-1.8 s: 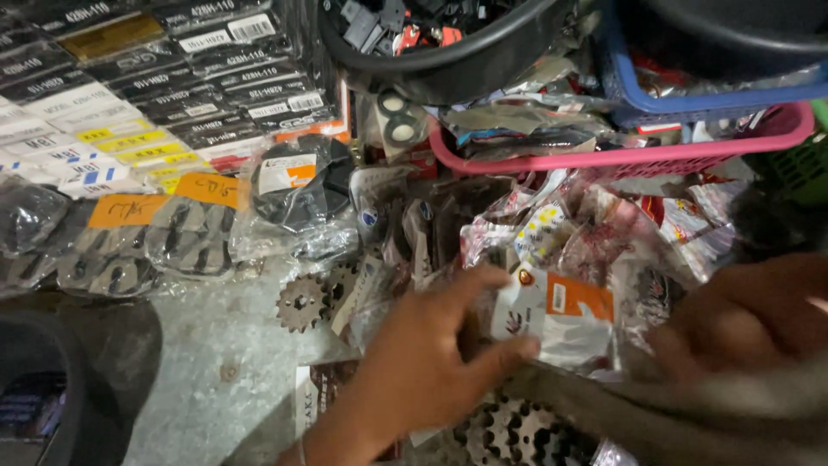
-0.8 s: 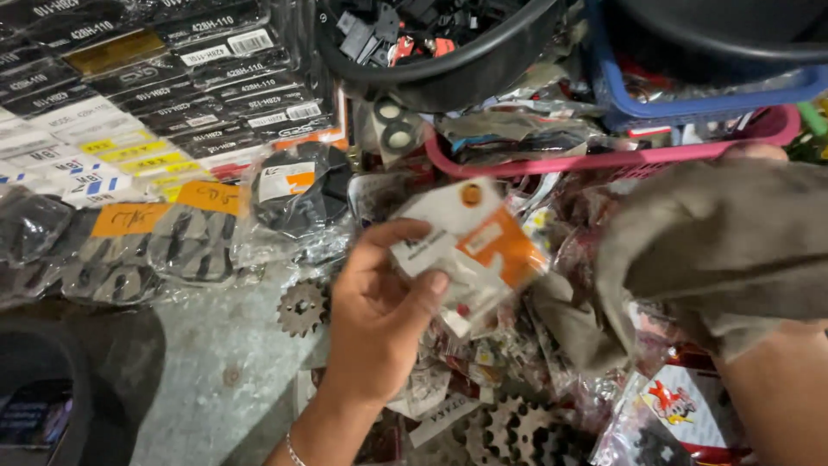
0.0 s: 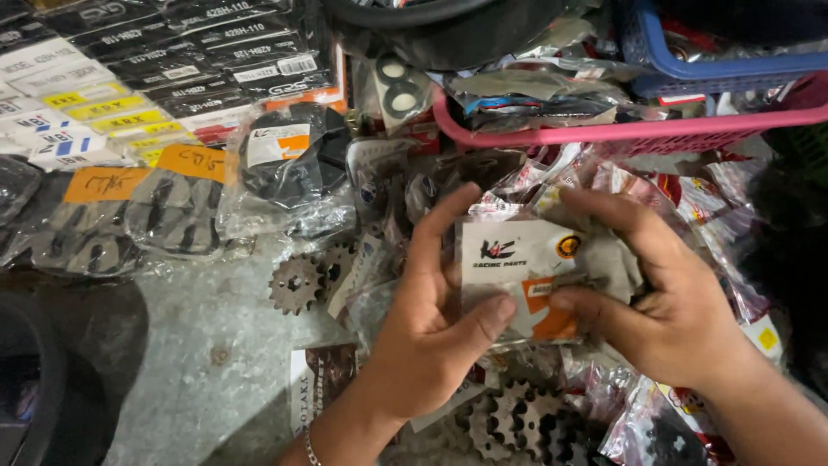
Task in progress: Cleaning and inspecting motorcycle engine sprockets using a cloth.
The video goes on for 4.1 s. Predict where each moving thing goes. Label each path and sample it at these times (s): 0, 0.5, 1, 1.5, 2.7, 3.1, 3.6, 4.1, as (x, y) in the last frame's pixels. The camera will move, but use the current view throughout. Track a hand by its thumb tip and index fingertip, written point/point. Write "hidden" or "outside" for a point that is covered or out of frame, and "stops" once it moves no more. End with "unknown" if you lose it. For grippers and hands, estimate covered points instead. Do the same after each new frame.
white and orange parts packet: (521, 281) (543, 275) (535, 270) (531, 283) (549, 321) (553, 303) (544, 314) (551, 343)
grey-brown cloth: (602, 265) (629, 294) (684, 247) (584, 263) (569, 249) (637, 259) (568, 259) (572, 263)
left hand: (507, 300)/(470, 198) (531, 305)/(538, 268) (517, 296)/(529, 258) (529, 325)/(546, 264) (531, 333)/(557, 319) (514, 313)/(540, 314) (530, 329)/(547, 340) (526, 338)/(542, 347)
right hand: (565, 302)/(580, 199) (631, 237)/(624, 200) (660, 312)/(661, 251) (535, 351)/(572, 211) (555, 308)/(553, 282) (630, 269)/(617, 241) (542, 336)/(539, 279) (563, 319)/(536, 279)

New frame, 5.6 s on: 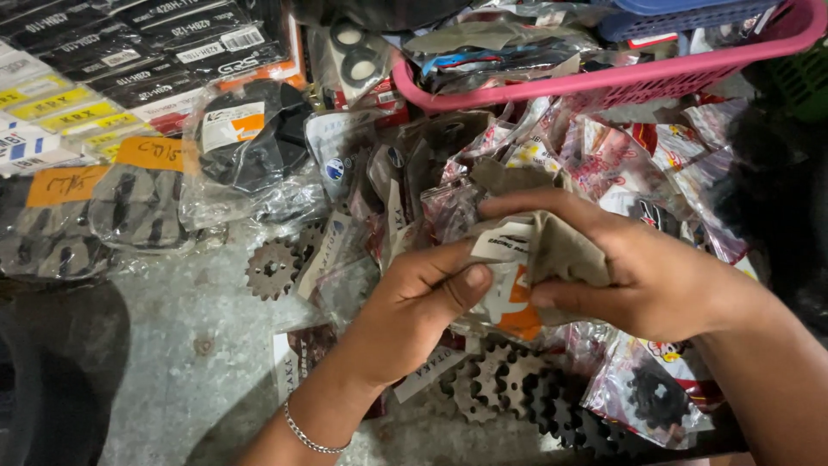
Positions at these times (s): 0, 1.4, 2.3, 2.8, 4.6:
white and orange parts packet: (507, 276) (509, 256) (501, 258) (508, 252) outside
grey-brown cloth: (556, 239) (610, 210) (545, 233) (605, 217) (590, 222)
left hand: (487, 272)/(517, 271) (464, 247)/(497, 218) (485, 259)/(509, 248) (470, 249)/(505, 232) (539, 344)/(557, 330)
right hand: (535, 301)/(495, 220) (625, 198)/(554, 182) (513, 284)/(531, 229) (587, 200)/(603, 138) outside

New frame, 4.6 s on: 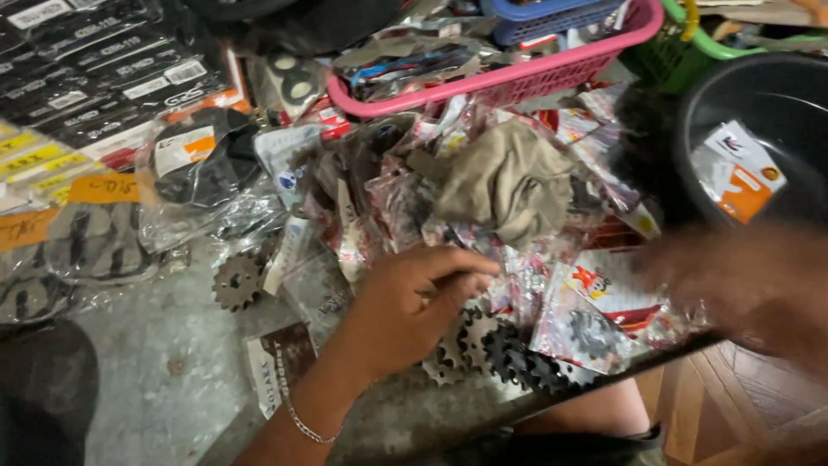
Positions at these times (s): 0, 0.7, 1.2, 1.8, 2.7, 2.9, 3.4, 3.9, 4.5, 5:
red and white bagged sprocket: (593, 311) (648, 274) (611, 301) stops
bunch of black and silver sprockets: (505, 352) (505, 352) (504, 353) (527, 359) (506, 385) (529, 393) (533, 389) (531, 374) (530, 377) (525, 348)
left hand: (478, 279)/(492, 267) (481, 302)/(496, 288) (439, 334)/(439, 328) (512, 371)/(473, 319) (464, 350)/(487, 320) (410, 366)/(440, 346) (425, 381)/(405, 364) (445, 374)/(474, 341) (462, 346)/(493, 316) (487, 313)/(496, 286)
right hand: (803, 363)/(741, 266) (607, 348)/(572, 318) (569, 388)/(524, 332) (560, 388)/(511, 326) (534, 416)/(483, 335) (540, 435)/(501, 387) (546, 423)/(511, 363) (524, 421)/(509, 348) (521, 416)/(500, 344) (538, 403)/(531, 325)

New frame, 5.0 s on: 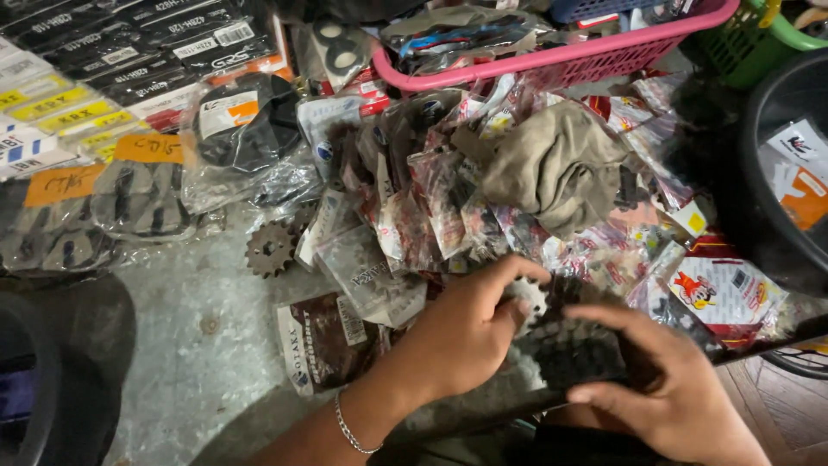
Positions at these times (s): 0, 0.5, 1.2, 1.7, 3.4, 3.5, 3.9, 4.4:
grey-brown cloth: (554, 166) (554, 166) (554, 166) (554, 166) (554, 166) (554, 166) (538, 184) (533, 177)
bunch of black and silver sprockets: (567, 343) (575, 327) (538, 353) (536, 343) (499, 345) stops
black sprocket: hidden hidden hidden hidden hidden hidden (490, 251) (452, 208)
left hand: (532, 303)/(543, 276) (521, 261)/(556, 270) (519, 272)/(550, 280) (517, 277)/(539, 295) (561, 329)/(571, 303) (556, 312)/(579, 286) (482, 237)/(503, 194) (438, 194)/(448, 178)
right hand: (572, 401)/(570, 321) (575, 335)/(558, 265) (550, 313)/(538, 269) unknown

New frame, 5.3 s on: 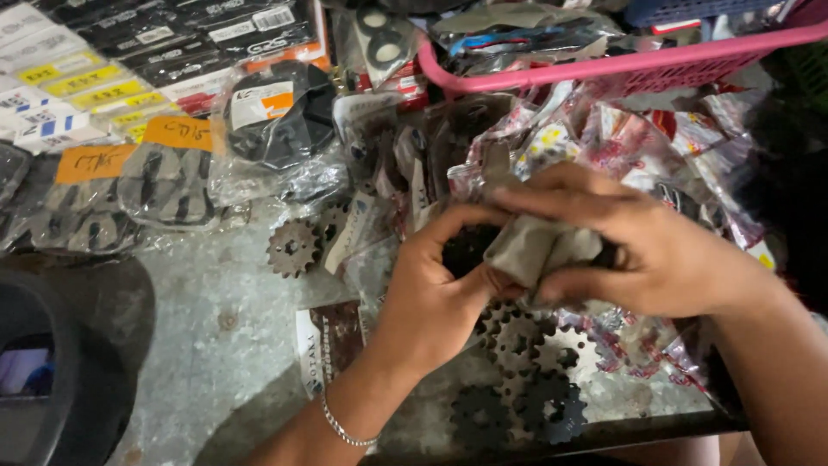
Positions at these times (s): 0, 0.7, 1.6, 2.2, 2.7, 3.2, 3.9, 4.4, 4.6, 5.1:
grey-brown cloth: (537, 246) (576, 256) (601, 211) (601, 211) (601, 211) (599, 216) (634, 227) (590, 220) (558, 232) (548, 230)
black sprocket: (474, 252) (474, 259) (490, 268) (480, 264) (500, 266) (494, 254) (515, 273) (514, 280) (498, 268) (512, 274)
left hand: (516, 259)/(511, 232) (514, 264)/(507, 236) (516, 257)/(518, 248) (504, 258)/(516, 229) (491, 262)/(516, 218) (477, 289)/(487, 179) (509, 299)/(535, 212) (473, 242)/(522, 212) (483, 246)/(517, 207) (496, 269)/(485, 182)
right hand: (544, 296)/(504, 202) (568, 248)/(546, 206) (666, 166)/(645, 136) outside (734, 158)/(739, 146) (636, 168)/(646, 173) (740, 127)/(716, 181) (709, 215)/(653, 240) (563, 304)/(550, 292) (514, 348)/(486, 240)

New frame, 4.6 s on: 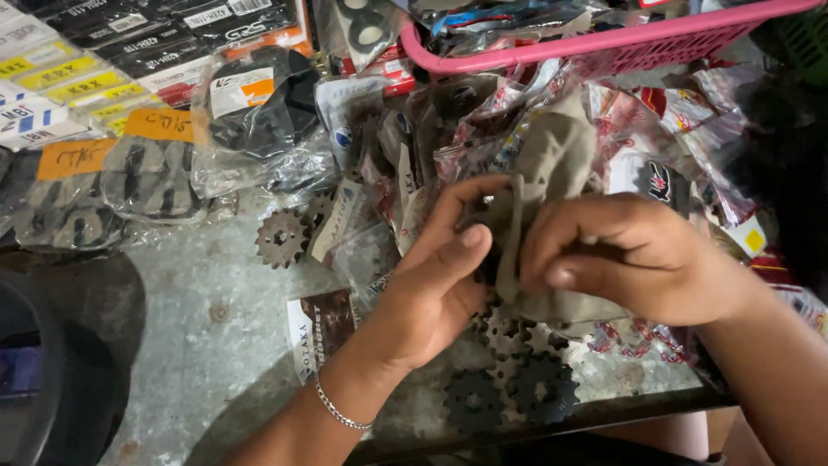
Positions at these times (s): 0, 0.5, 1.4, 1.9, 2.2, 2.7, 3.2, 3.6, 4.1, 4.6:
grey-brown cloth: (550, 207) (540, 205) (566, 239) (573, 244) (569, 259) (651, 170) (612, 186) (585, 228) stops
black sprocket: (489, 246) (499, 252) (518, 264) (512, 251) (524, 267) (566, 249) (558, 232) (564, 244) (585, 233) (681, 234)
left hand: (472, 223)/(508, 183) (486, 246)/(475, 159) (537, 298)/(540, 178) (519, 272)/(504, 184) (516, 284)/(539, 177) (523, 258)/(555, 192) (506, 246)/(543, 193) (517, 251)/(550, 198) (515, 250)/(534, 214) (525, 266)/(541, 254)
right hand: (556, 281)/(543, 269) (507, 327)/(476, 218) (536, 236)/(538, 214) (544, 287)/(521, 213) (555, 228)/(537, 215) (801, 65)/(715, 102) (659, 129)/(639, 119) (621, 250)/(617, 222) (640, 214)/(626, 197) outside

